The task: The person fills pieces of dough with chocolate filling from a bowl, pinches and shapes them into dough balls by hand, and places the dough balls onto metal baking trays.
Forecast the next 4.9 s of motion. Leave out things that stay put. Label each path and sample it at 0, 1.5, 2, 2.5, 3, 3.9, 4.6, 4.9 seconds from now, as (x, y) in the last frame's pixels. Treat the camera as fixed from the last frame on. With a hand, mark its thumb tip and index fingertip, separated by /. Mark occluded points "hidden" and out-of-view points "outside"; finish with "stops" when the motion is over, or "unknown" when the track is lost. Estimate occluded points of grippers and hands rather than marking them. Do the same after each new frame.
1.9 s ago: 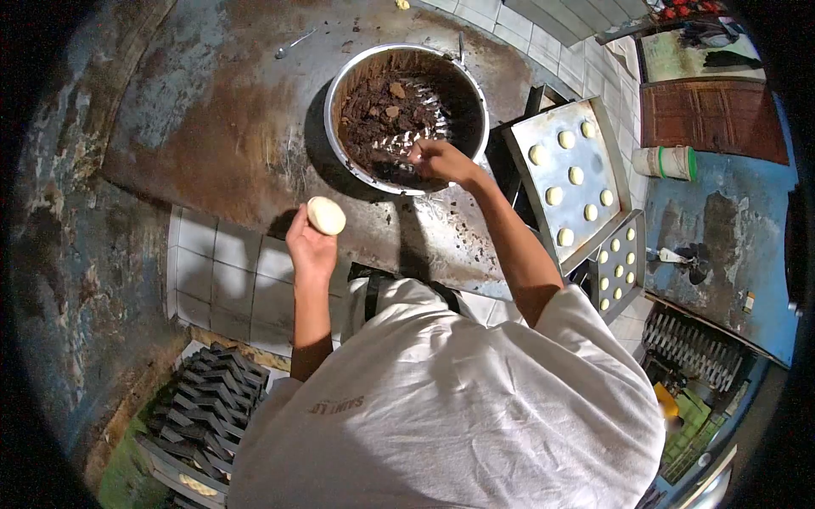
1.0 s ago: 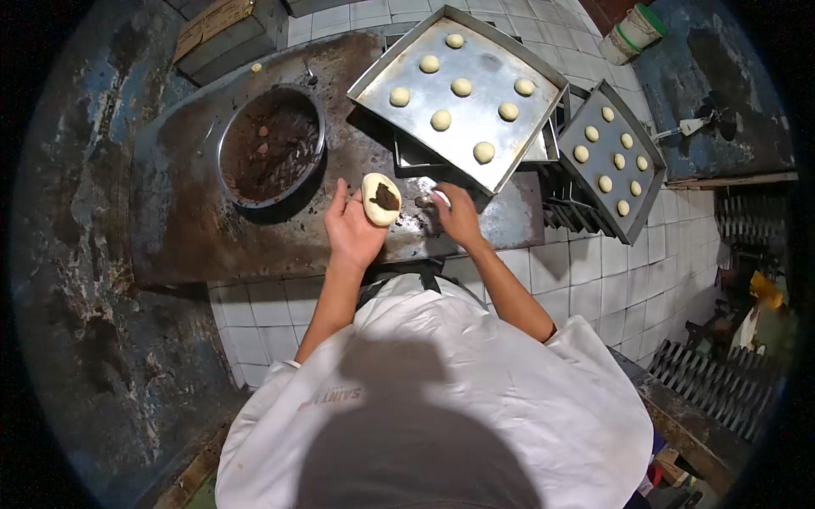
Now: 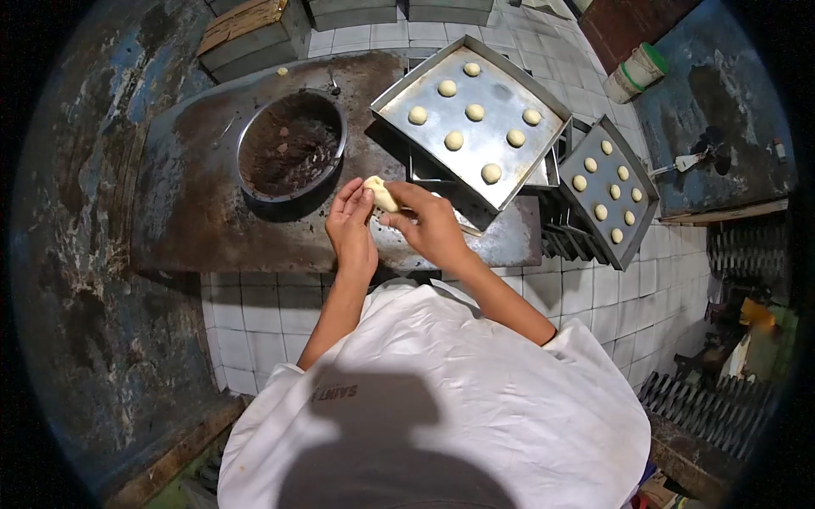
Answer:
metal baking tray: (472, 121) (472, 121) (472, 121) (472, 121) (472, 121) (475, 117) (617, 185) (622, 194)
pale dough ball: (381, 195) (296, 195) (362, 172) (478, 133) (573, 165) (643, 199) stops
left hand: (366, 192)/(362, 179) (282, 189)/(295, 183) (355, 146)/(368, 150) (461, 128)/(472, 132) (342, 204)/(347, 202) (313, 273)/(318, 270) (376, 367)/(378, 368) (408, 335)/(409, 335)
right hand: (392, 209)/(389, 196) (302, 192)/(307, 178) (365, 167)/(367, 148) (476, 141)/(471, 142) (497, 73)/(500, 70) (507, 185)/(504, 193) (611, 252)/(605, 254) (607, 243)/(599, 245)

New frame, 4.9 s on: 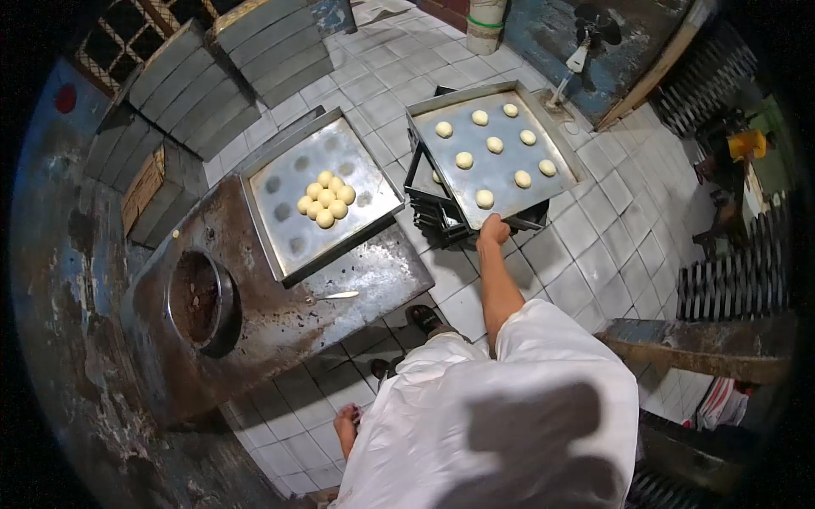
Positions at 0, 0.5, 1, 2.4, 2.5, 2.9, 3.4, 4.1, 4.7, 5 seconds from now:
metal spoon: (334, 296) (334, 296) (334, 296) (334, 296) (334, 296) (313, 295) (202, 300) (209, 309) (242, 328) (246, 335)
pale dough ball: (325, 219) (325, 219) (325, 219) (322, 331) (323, 342) (286, 364) (254, 372) (244, 368) (265, 317) (280, 310)
left hand: (347, 404)/(351, 403) (381, 428)/(383, 427) (369, 431)/(372, 429) (274, 335)/(283, 325) (270, 341)/(282, 331) (228, 362)/(233, 358) (199, 377)/(203, 371) (192, 376)/(194, 372) (207, 339)/(209, 327) (221, 331)/(224, 320)
right hand: (495, 218)/(494, 223) (482, 211)/(479, 219) (438, 212)/(456, 217) (287, 320)/(297, 320) (286, 322)/(287, 334) (318, 303)/(314, 296) (203, 301)/(202, 300) (213, 306)/(216, 305) (257, 331)/(262, 327) (260, 330)/(265, 331)

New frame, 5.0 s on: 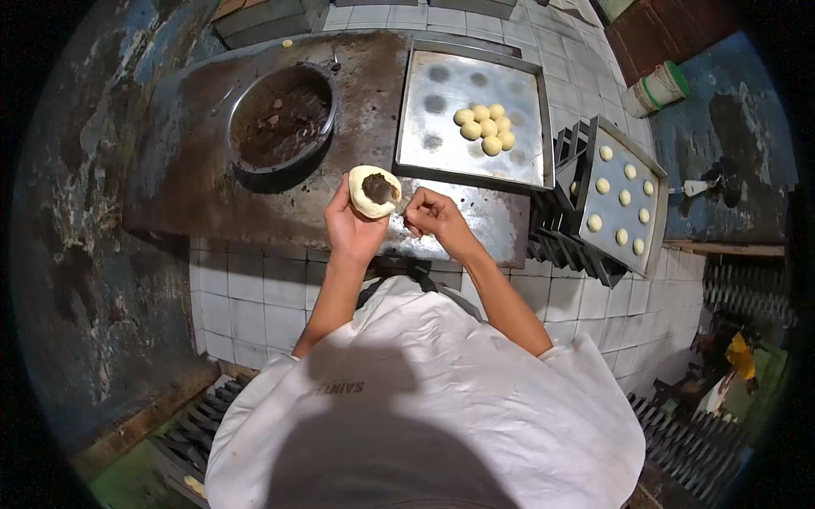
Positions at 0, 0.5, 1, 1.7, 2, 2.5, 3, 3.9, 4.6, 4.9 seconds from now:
metal spoon: (397, 210) (427, 207) (434, 213) (444, 220) stops
pale dough ball: (374, 191) (355, 196) (349, 190) (276, 175) (265, 161) (262, 169) (276, 159) (397, 195) (435, 148) (435, 148)
left hand: (341, 179)/(358, 170) (313, 188)/(345, 174) (326, 205)/(328, 181) (197, 198)/(216, 163) (202, 165)/(210, 137) (185, 177)/(201, 153) (213, 168)/(227, 153) (387, 154)/(403, 164) (293, 277)/(296, 274) (298, 277)/(302, 275)
right hand: (415, 214)/(419, 219) (432, 209)/(439, 207) (346, 209)/(328, 167) (230, 180)/(240, 160) (211, 191)/(207, 164) (213, 183)/(221, 174) (237, 167)/(229, 152) (395, 167)/(401, 156) (435, 134)/(441, 134) (409, 126)/(416, 106)

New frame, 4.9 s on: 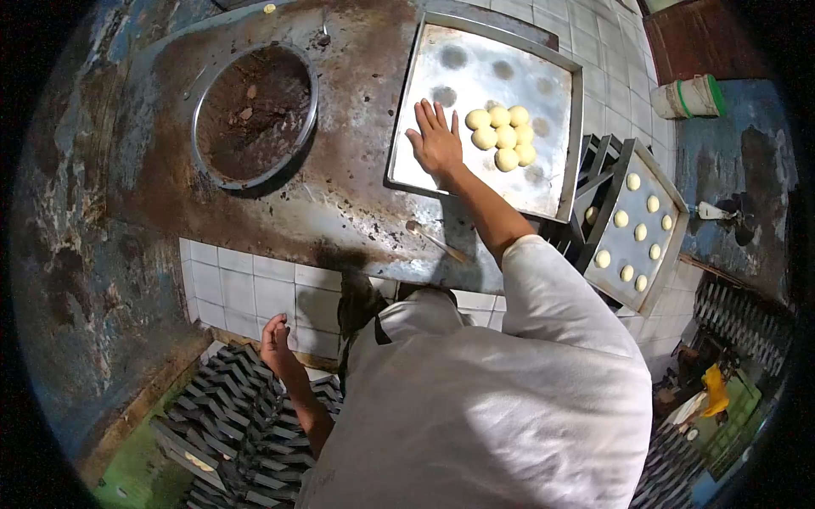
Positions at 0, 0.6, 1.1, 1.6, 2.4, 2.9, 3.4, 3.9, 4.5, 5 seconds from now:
metal spoon: (437, 242) (437, 242) (415, 228) (390, 212) (244, 145) (282, 201) (415, 219) hidden hidden (446, 240)
pale dough ball: (484, 137) (488, 143) (432, 222) (282, 229) (212, 229) (254, 193) (360, 224) (382, 249) (284, 258) (249, 239)
left hand: (276, 325)/(280, 317) (353, 228)/(356, 219) (434, 217)/(444, 209) (248, 223)/(261, 215) (183, 230)/(190, 223) (202, 198)/(210, 185) (301, 225)/(345, 213) (383, 289)/(380, 249) (225, 347)/(233, 328) (162, 298)/(176, 290)
right hand: (408, 132)/(420, 104) (489, 161)/(497, 154) (456, 210)/(452, 213) (397, 239)/(396, 232) (233, 155)/(242, 152) (262, 219)/(270, 215) (421, 233)/(430, 219) (394, 292)/(383, 254) (261, 321)/(255, 298) (217, 316)/(190, 303)

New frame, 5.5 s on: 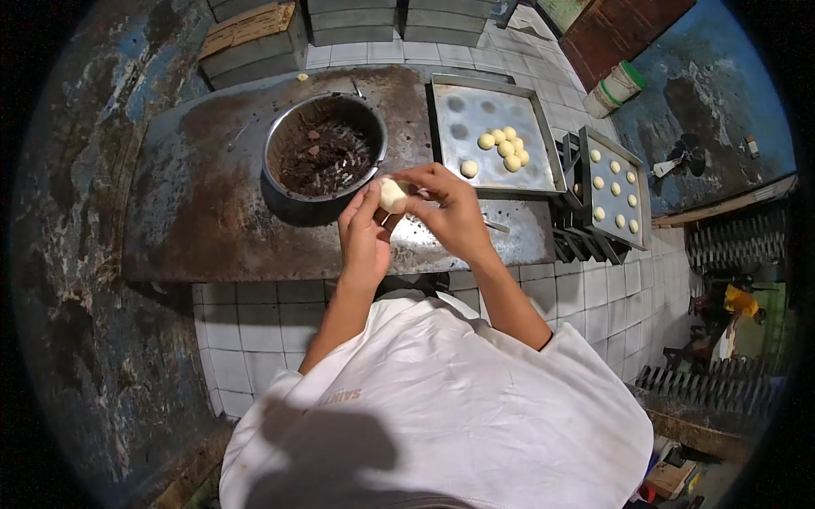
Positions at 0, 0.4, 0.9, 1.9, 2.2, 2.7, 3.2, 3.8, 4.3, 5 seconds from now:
metal spoon: (495, 227) (495, 227) (495, 227) (495, 227) (495, 227) (495, 227) (495, 227) (361, 161) (334, 176) (363, 182)
pale dough ball: (392, 196) (411, 189) (437, 199) (458, 140) (462, 128) stops
pale dough ball: (486, 141) (486, 141) (486, 141) (486, 141) (486, 141) (501, 143) (480, 202) (335, 247) (285, 261) (349, 186)
left hand: (372, 186)/(387, 179) (401, 181)/(415, 176) (453, 156)/(466, 167) (391, 297)/(392, 296) (392, 278)/(393, 278) (498, 140)/(490, 135) (478, 179)/(491, 180) (311, 228)/(321, 230) (259, 253)/(266, 251) (322, 178)/(334, 169)
right hand: (405, 196)/(402, 180) (418, 186)/(425, 177) (471, 181)/(472, 159) (452, 112)/(453, 99) (482, 110)/(486, 104) (520, 129)/(510, 134) (492, 182)/(479, 196) (377, 162)/(376, 158) (338, 179)/(340, 178) (371, 190)/(379, 189)

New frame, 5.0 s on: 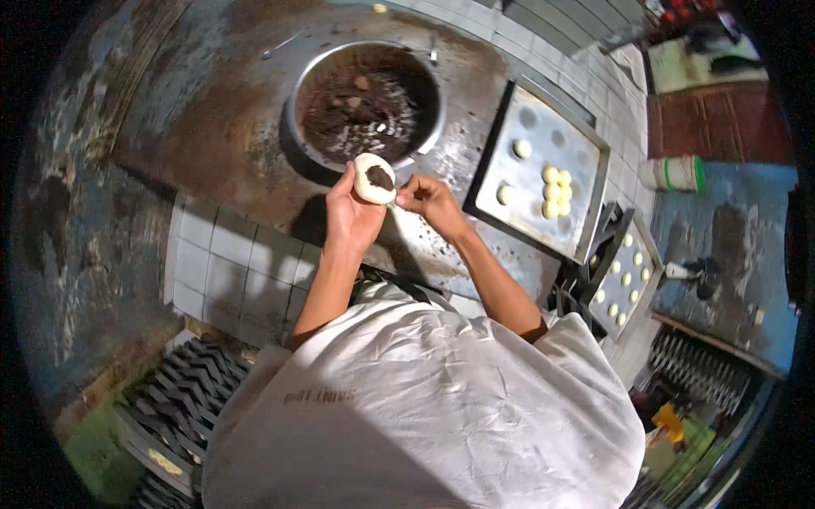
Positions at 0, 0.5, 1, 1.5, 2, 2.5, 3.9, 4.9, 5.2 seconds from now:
metal spoon: (391, 188) (497, 266) stops
pale dough ball: (374, 178) (485, 246) (498, 257) (453, 234) (440, 227) (412, 236) (517, 217) (541, 120) (541, 120)
left hand: (347, 164)/(365, 157) (474, 226)/(498, 228) (503, 279)/(506, 250) (454, 245)/(474, 232) (440, 242)/(452, 235) (397, 249)/(415, 243) (557, 215)/(555, 207) (406, 252)/(411, 256) (465, 220)/(465, 226)
right hand: (396, 199)/(406, 202) (516, 250)/(505, 241) (516, 286)/(533, 258) (481, 271)/(492, 250) (452, 285)/(463, 264) (416, 284)/(424, 265) (548, 223)/(534, 211) (576, 138)/(578, 133) (557, 216)/(563, 215)

